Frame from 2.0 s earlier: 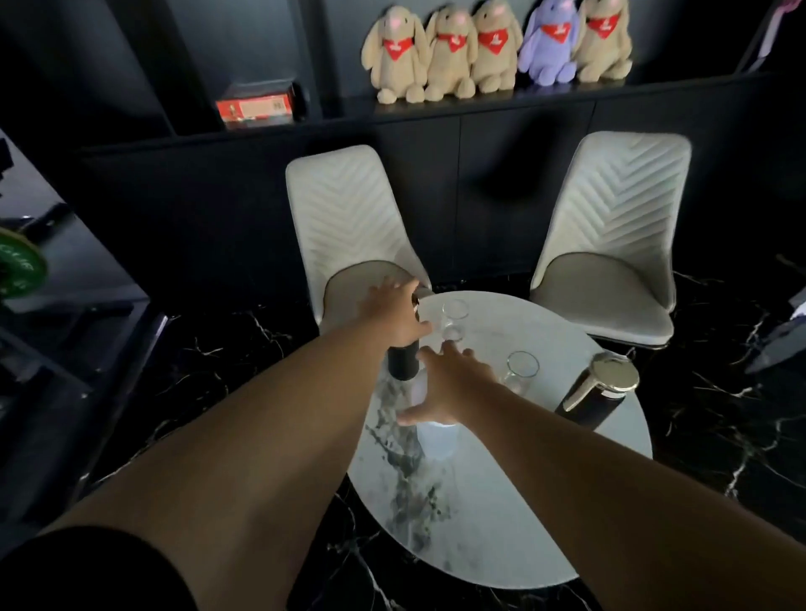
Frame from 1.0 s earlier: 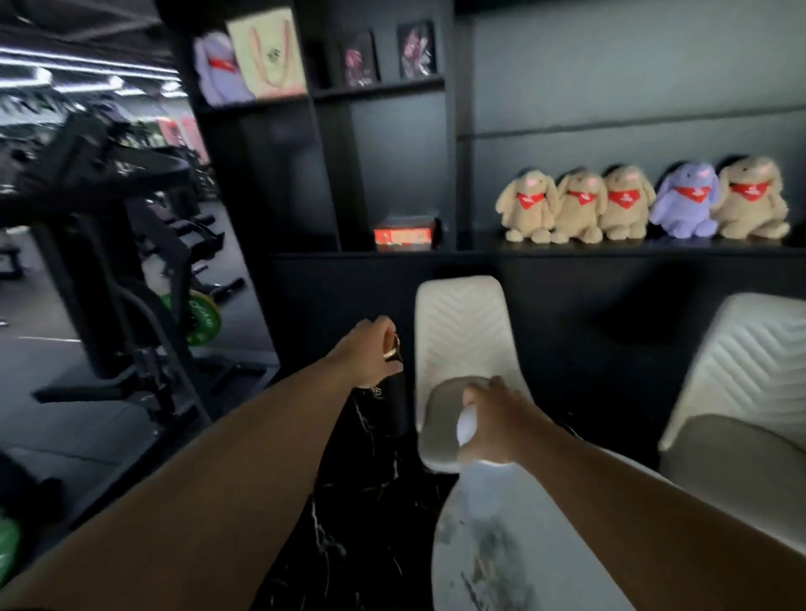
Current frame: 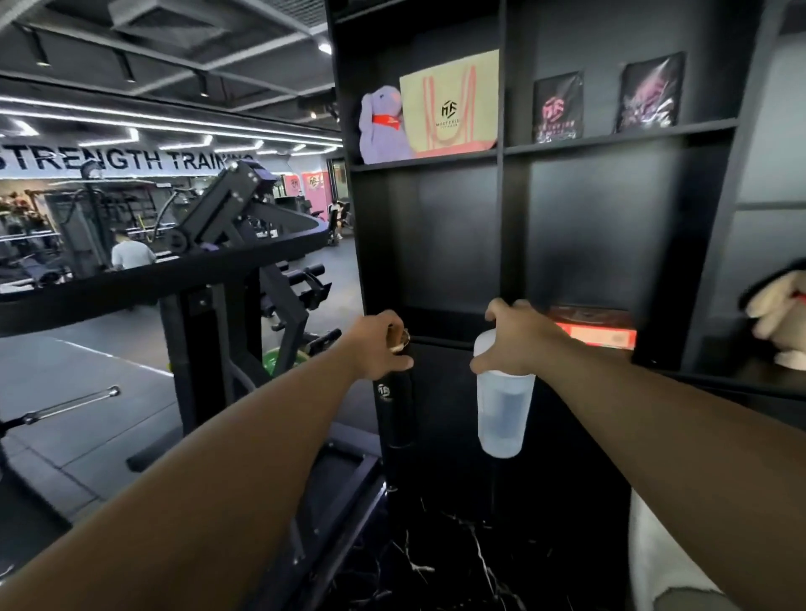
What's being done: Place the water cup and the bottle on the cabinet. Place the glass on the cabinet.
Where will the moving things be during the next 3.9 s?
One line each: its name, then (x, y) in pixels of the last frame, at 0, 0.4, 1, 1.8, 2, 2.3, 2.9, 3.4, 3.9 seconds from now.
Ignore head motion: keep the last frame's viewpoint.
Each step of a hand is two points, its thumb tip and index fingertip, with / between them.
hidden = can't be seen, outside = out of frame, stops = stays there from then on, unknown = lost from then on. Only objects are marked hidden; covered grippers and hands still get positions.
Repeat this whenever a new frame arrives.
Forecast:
black bottle with gold lid: (395, 394) (400, 313) (410, 293) (421, 294) stops
translucent white shaker cup: (504, 401) (465, 315) (447, 296) (458, 304) stops
left hand: (411, 357)/(398, 332) (410, 292)/(401, 277) (419, 284)/(416, 274) (429, 285)/(428, 273) (433, 273)/(431, 261) (444, 252)/(442, 248) (551, 250)/(544, 253) outside unknown
right hand: (470, 366)/(486, 318) (444, 299)/(454, 274) (436, 285)/(449, 266) (446, 292)/(464, 276) (444, 280)/(462, 268) (449, 262)/(461, 256) (547, 279)/(563, 280) unknown

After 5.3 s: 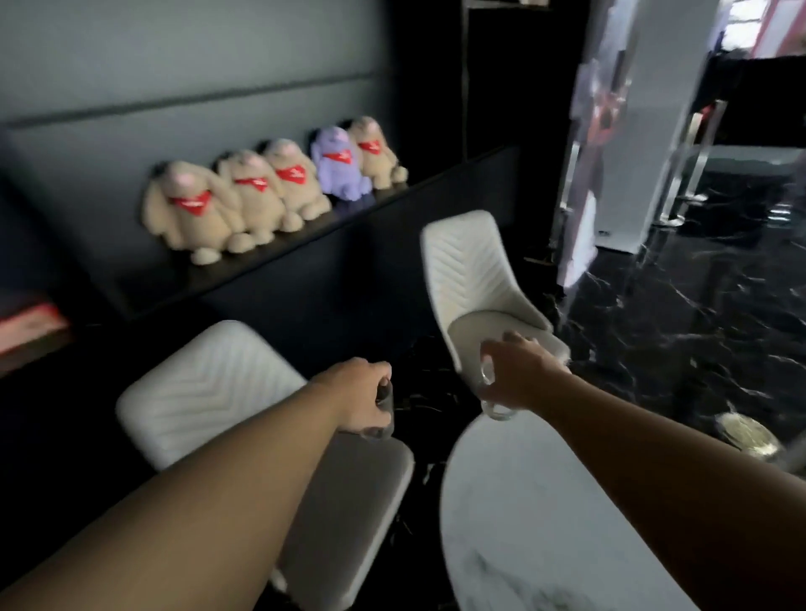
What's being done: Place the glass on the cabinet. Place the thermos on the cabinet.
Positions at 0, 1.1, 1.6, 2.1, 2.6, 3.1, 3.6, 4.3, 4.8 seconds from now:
small clear glass: (379, 409) outside outside outside outside outside stops
small clear glass: (495, 392) outside outside outside outside outside stops
left hand: (386, 419)/(380, 393) outside outside outside outside outside outside (330, 608)/(314, 455) (790, 382)/(722, 339)
right hand: (478, 391)/(483, 362) outside outside outside outside outside outside unknown

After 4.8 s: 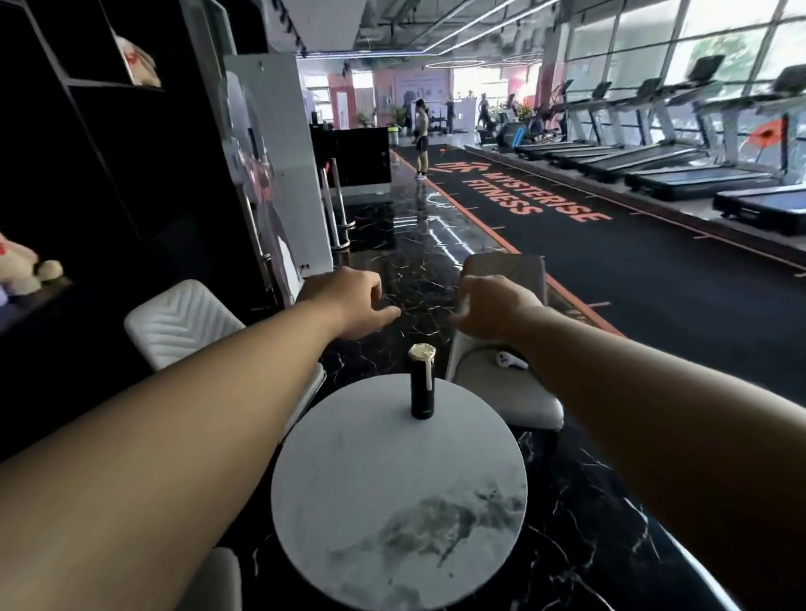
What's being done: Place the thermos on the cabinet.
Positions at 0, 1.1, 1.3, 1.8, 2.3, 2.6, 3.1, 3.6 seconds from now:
black thermos with gold lid and strap: (422, 382) (425, 378) (419, 371) (149, 370) hidden hidden hidden hidden
left hand: (402, 310)/(376, 304) (439, 378)/(417, 371) (426, 370)/(406, 364) (176, 366)/(119, 355) unknown
right hand: (450, 318)/(462, 305) (411, 372)/(411, 358) (405, 363)/(406, 351) (100, 335)/(118, 321) unknown

